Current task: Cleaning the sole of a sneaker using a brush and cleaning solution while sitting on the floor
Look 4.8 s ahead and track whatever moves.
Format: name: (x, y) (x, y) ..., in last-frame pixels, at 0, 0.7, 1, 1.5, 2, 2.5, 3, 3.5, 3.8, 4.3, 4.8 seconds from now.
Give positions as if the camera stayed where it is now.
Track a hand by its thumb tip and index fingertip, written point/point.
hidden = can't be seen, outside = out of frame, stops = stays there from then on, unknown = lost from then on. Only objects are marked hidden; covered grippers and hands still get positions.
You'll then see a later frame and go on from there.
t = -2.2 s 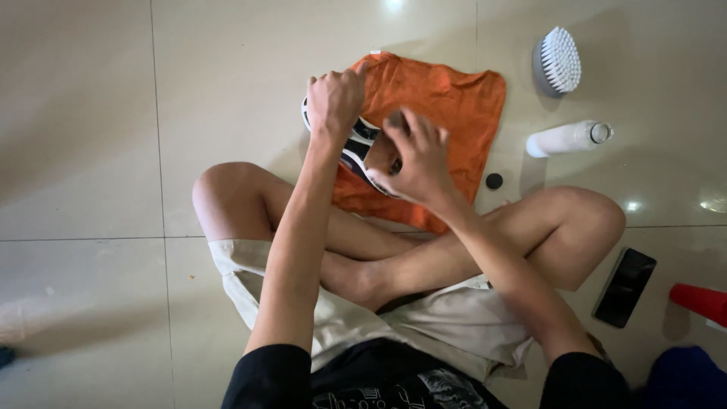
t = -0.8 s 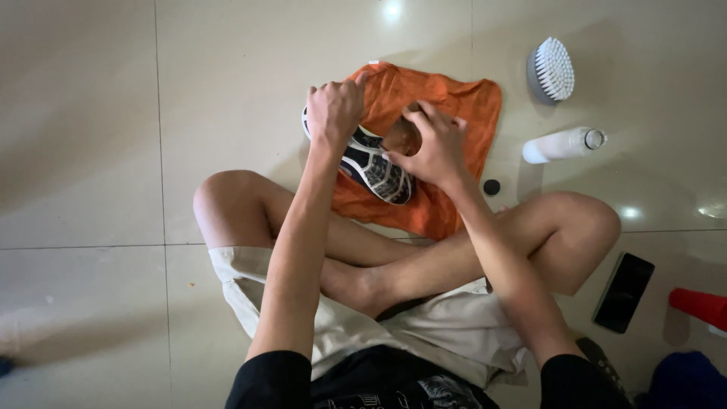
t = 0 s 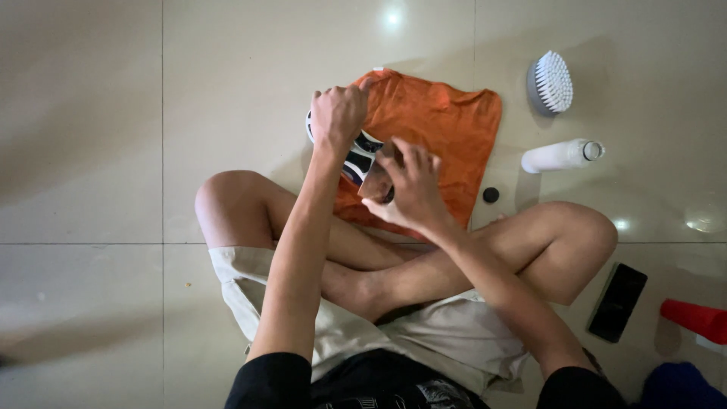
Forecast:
brown wooden shoe brush: (381, 177) (405, 149) (380, 174) (377, 178) (384, 173) (393, 163) (403, 152) (406, 148) (384, 171) (387, 171) (379, 177)
right hand: (368, 201)/(378, 155) (385, 168)/(407, 124) (365, 201)/(379, 152) (364, 202)/(375, 157) (367, 195)/(383, 148) (376, 181)/(394, 137) (386, 168)/(408, 128) (387, 165)/(410, 122) (368, 194)/(382, 148) (370, 193)/(386, 147) (364, 198)/(379, 153)

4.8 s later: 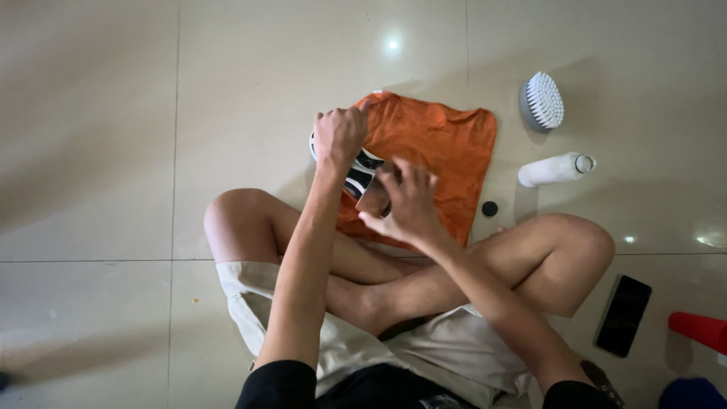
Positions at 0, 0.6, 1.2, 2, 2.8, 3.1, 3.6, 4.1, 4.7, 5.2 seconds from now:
brown wooden shoe brush: (379, 193) (386, 185) (392, 177) (389, 184) (391, 176) (386, 185) (389, 187) (399, 173) (400, 171) (398, 179)
right hand: (365, 214)/(379, 171) (372, 210)/(383, 163) (376, 196)/(393, 156) (375, 202)/(392, 159) (375, 190)/(394, 152) (370, 203)/(386, 166) (369, 207)/(385, 171) (382, 194)/(397, 156) (382, 190)/(399, 154) (381, 198)/(398, 161)

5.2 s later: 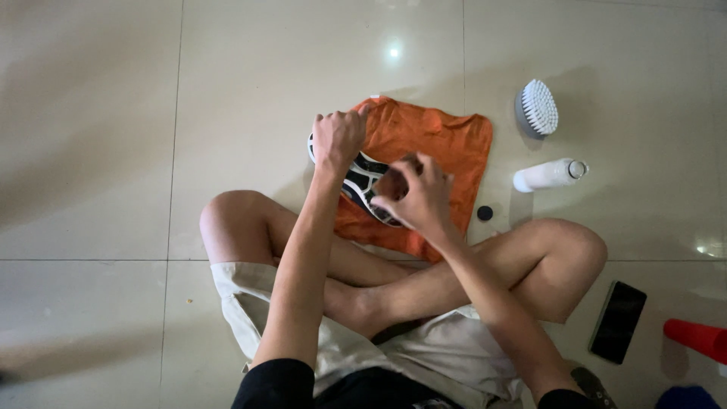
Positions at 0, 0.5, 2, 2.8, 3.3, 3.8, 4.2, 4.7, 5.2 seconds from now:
brown wooden shoe brush: (394, 183) (398, 179) (401, 184) (394, 204) (398, 207) (405, 207) (398, 215) (412, 195) (410, 206)
left hand: (370, 110)/(357, 134) (357, 107)/(349, 129) (341, 112)/(335, 128) (337, 111)/(334, 130) stops
right hand: (378, 202)/(394, 166) (376, 201)/(395, 164) (384, 204)/(404, 164) (377, 227)/(395, 188) (384, 233)/(400, 191) (392, 235)/(409, 192) (386, 242)/(402, 201) (393, 218)/(419, 180) (392, 228)/(413, 186)

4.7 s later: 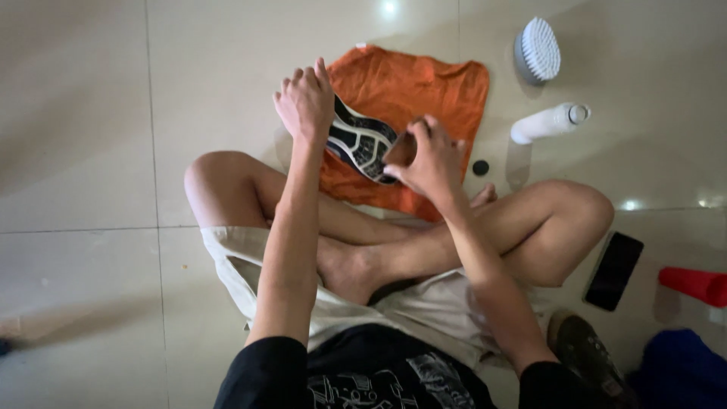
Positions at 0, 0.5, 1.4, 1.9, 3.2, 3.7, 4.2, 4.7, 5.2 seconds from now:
brown wooden shoe brush: (404, 148) (403, 160) (397, 168) (419, 157) (389, 176) stops
left hand: (320, 62)/(317, 84) (317, 63)/(317, 85) (317, 65)/(315, 80) (318, 63)/(316, 81) (315, 70)/(318, 83) (315, 70)/(318, 81) (314, 74)/(318, 76) (313, 71)/(316, 78) (311, 77)/(318, 86)
right hand: (385, 173)/(411, 131) (385, 184)/(405, 138) (375, 189)/(406, 152) (397, 175)/(430, 147) (374, 205)/(393, 165) (372, 207)/(393, 166) (369, 201)/(394, 162) (367, 205)/(393, 166) (369, 199)/(399, 165)

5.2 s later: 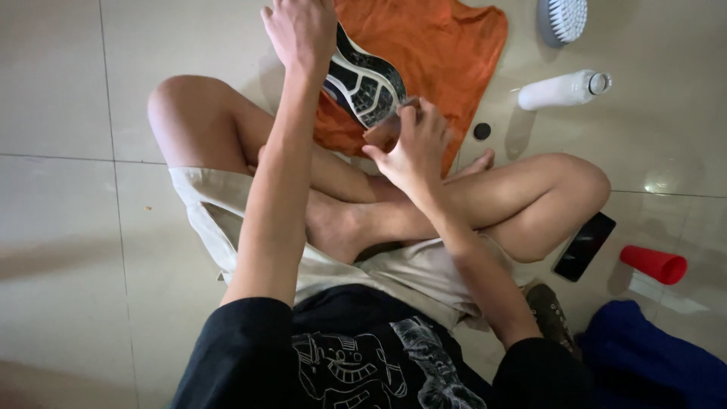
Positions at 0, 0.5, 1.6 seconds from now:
brown wooden shoe brush: (389, 128) (385, 130) (417, 92)
right hand: (364, 150)/(403, 114) (361, 151)/(400, 115) (392, 120)/(425, 79)

